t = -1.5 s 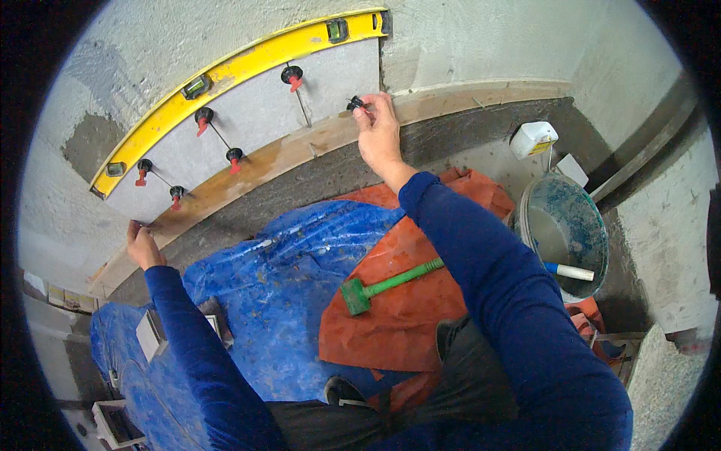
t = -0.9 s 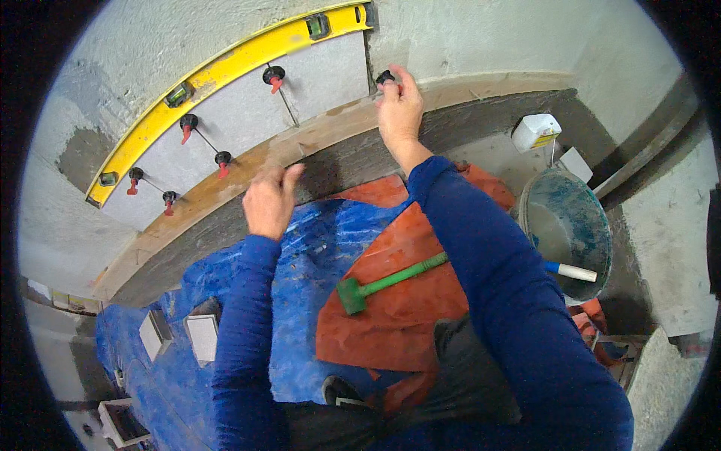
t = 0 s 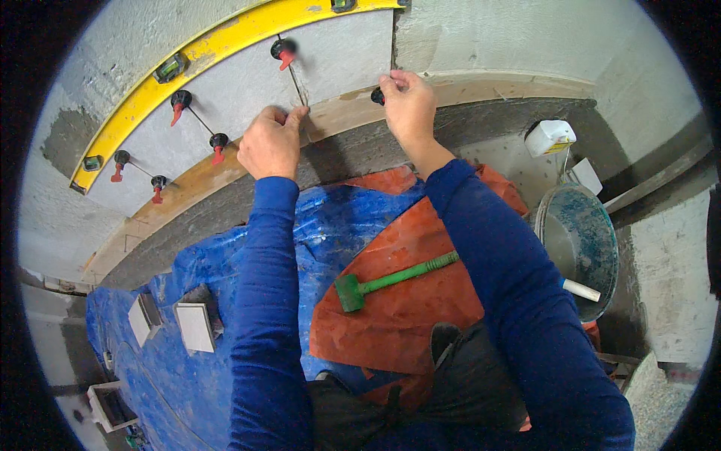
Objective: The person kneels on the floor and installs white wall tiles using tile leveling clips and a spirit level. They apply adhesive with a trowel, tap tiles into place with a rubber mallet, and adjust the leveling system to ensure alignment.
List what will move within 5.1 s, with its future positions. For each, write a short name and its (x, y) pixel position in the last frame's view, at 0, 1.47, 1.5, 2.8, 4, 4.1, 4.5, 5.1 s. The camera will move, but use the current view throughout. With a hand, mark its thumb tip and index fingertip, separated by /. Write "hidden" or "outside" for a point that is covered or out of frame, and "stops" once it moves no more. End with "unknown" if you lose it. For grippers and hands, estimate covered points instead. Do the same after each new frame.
black and red tile leveling clip: (379, 96) (357, 359) stops
green rubber mallet: (379, 283) (379, 283) (379, 283) (361, 119) (425, 107) (423, 108) (381, 116) (440, 111)
right hand: (382, 78)/(394, 73) (373, 272)/(373, 267) (377, 280)/(377, 272) (365, 139)/(375, 115) (428, 86)/(418, 104) (426, 90)/(416, 105) (383, 136)/(391, 104) (448, 96)/(431, 105)

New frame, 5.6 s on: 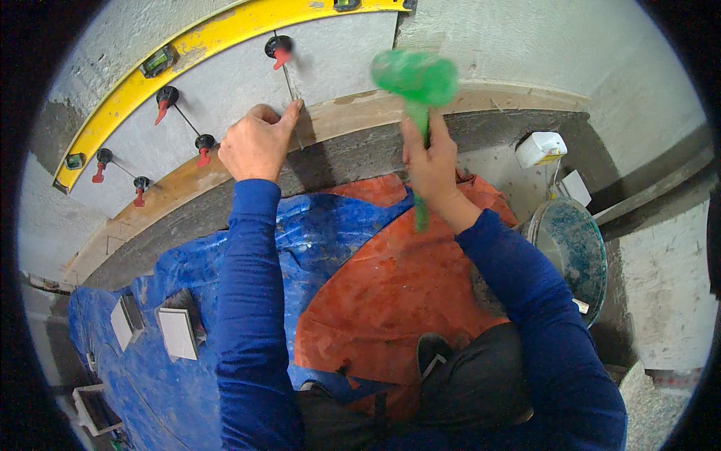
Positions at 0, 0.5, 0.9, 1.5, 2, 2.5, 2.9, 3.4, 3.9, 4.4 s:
green rubber mallet: (417, 108) (365, 128) (357, 124) (378, 117) (422, 257) (433, 285) stops
blue sponge: hidden hidden hidden hidden hidden hidden (568, 256) (571, 259) (568, 256) (538, 234)
left hand: (298, 108)/(271, 124) (297, 109)/(270, 124) (287, 103)/(265, 120) (296, 117)/(267, 123) (326, 139)/(318, 128) (531, 244)/(538, 235) (554, 243)/(555, 229) (565, 238)/(562, 250) (570, 236)/(568, 242) (581, 263)/(576, 256)
right hand: (404, 123)/(407, 108) (369, 146)/(373, 111) (363, 144)/(368, 115) (375, 136)/(382, 112) (430, 274)/(428, 257) (515, 270)/(514, 246) (568, 265)/(562, 240) (567, 249)/(571, 243) (562, 272)/(570, 248) (588, 283)/(595, 226)

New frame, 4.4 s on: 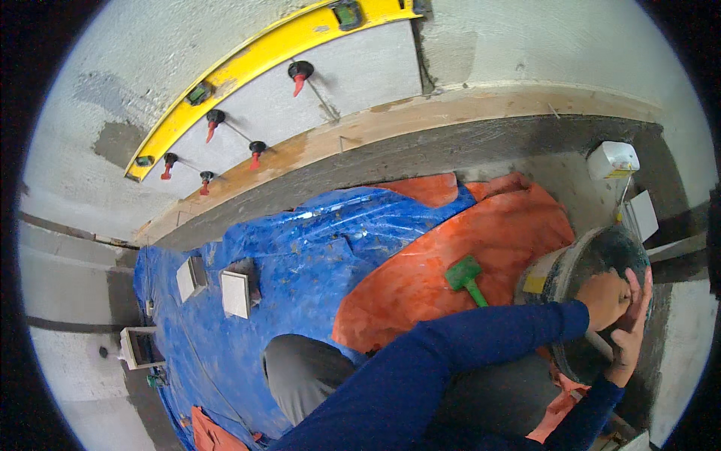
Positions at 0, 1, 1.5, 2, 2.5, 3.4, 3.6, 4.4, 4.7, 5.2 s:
black and red tile leveling clip: (372, 352) (372, 352) (372, 352) (372, 352) (372, 352) (372, 352) (372, 352) (368, 348) (366, 346) (323, 167)
blue sponge: (577, 264) (405, 164) (339, 103) (352, 130) (364, 139) (608, 270) (600, 324) hidden hidden hidden
left hand: (622, 305)/(620, 295) (374, 171)/(390, 142) (311, 192)/(325, 195) (292, 193)/(307, 195) (285, 198)/(296, 201) (331, 210)/(326, 221) (346, 227)/(335, 232) (342, 306)/(343, 302) (354, 307)/(354, 299) (315, 178)/(316, 166)
right hand: (616, 334)/(645, 266) (400, 172)/(430, 112) (331, 110)/(345, 79) (359, 138)/(356, 117) (369, 142)/(358, 120) (607, 272)/(643, 229) (601, 324)/(625, 293) (384, 352)/(371, 350) (377, 341)/(369, 337) (327, 185)/(328, 165)

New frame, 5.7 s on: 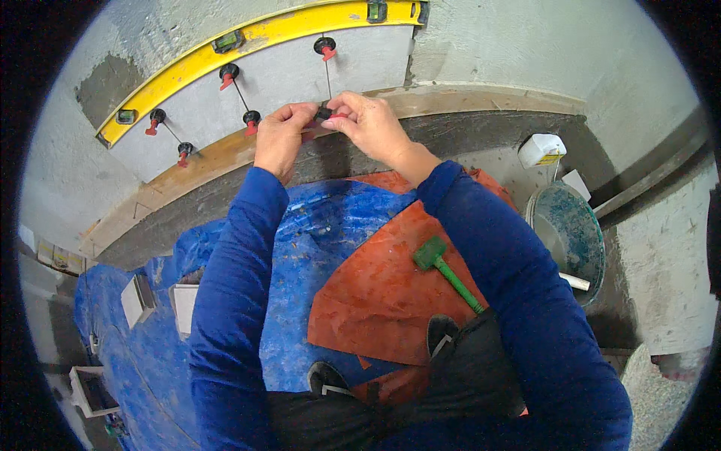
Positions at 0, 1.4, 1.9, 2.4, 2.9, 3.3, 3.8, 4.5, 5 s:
black and red tile leveling clip: (326, 114) (345, 74) (336, 66) (333, 83) (336, 94) (332, 75) (331, 73) (328, 90) (337, 72)
left hand: (311, 105)/(315, 110) (319, 201)/(322, 176) (310, 211)/(311, 194) (306, 209)/(307, 196) (308, 206)/(309, 192) (310, 205)/(311, 191) (311, 100)/(328, 110) (324, 93)/(341, 95) (325, 104)/(331, 99)
right hand: (326, 121)/(331, 107) (346, 82)/(352, 74) (336, 76)/(344, 71) (335, 91)/(343, 88) (338, 101)/(345, 98) (333, 82)/(341, 79) (331, 82)/(340, 79) (335, 97)/(339, 99) (342, 83)/(351, 82)

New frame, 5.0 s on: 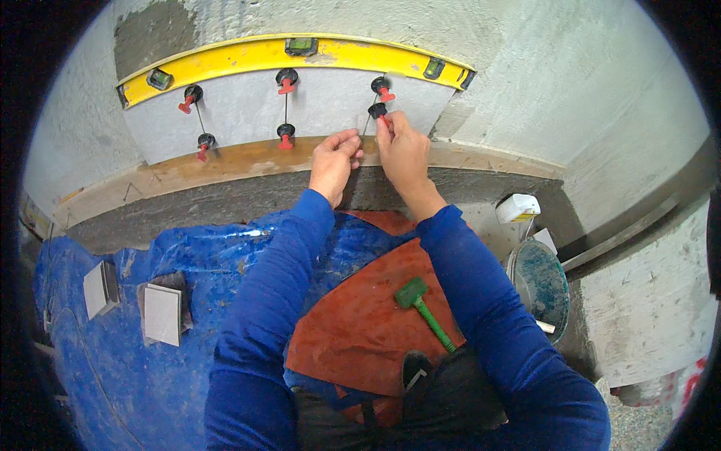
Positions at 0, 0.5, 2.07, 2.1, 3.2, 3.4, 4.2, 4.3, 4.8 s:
black and red tile leveling clip: (379, 112) (378, 108) (364, 147) (367, 142) (365, 128) (362, 140) (508, 292) (506, 293) (522, 288)
left hand: (355, 138)/(359, 134) (334, 144)/(334, 138) (336, 145)/(332, 140) (336, 146)/(332, 140) (335, 145)/(334, 140) (336, 144)/(334, 139) (341, 230)/(343, 228) (344, 237)/(346, 235) (462, 284)/(470, 266)
right hand: (379, 123)/(387, 124) (378, 115)/(386, 118) (367, 149)/(374, 149) (370, 146)/(376, 147) (366, 139)/(371, 139) (364, 147)/(370, 149) (507, 298)/(507, 297) (506, 298)/(507, 296) (527, 292)/(532, 288)

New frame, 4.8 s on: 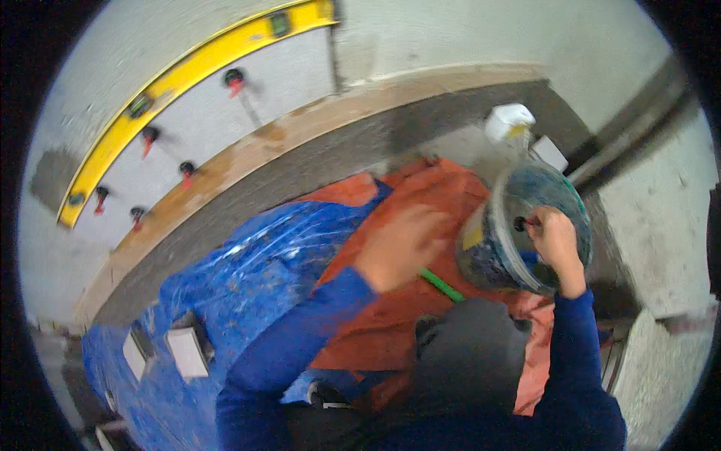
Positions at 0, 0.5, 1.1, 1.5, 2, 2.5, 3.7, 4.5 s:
black and red tile leveling clip: (524, 223) (400, 213) (297, 224) (296, 233) (288, 234) (312, 221) (275, 240) (224, 268)
trowel with blue and white handle: (528, 257) (556, 245) (577, 235) (569, 241) (562, 236) (569, 247) (598, 231) (326, 176)
left hand: (435, 245)/(440, 220) (407, 224)/(410, 200) (304, 236)/(305, 222) (302, 243)/(303, 234) (296, 244)/(295, 235) (337, 221)/(329, 228) (294, 256)/(281, 251) (239, 275)/(225, 276)
right hand: (531, 227)/(536, 221) (521, 248)/(521, 237) (582, 250)/(585, 235) (571, 257)/(570, 239) (564, 255)/(564, 237) (566, 267)/(566, 246) (596, 251)/(602, 231) (339, 164)/(333, 147)

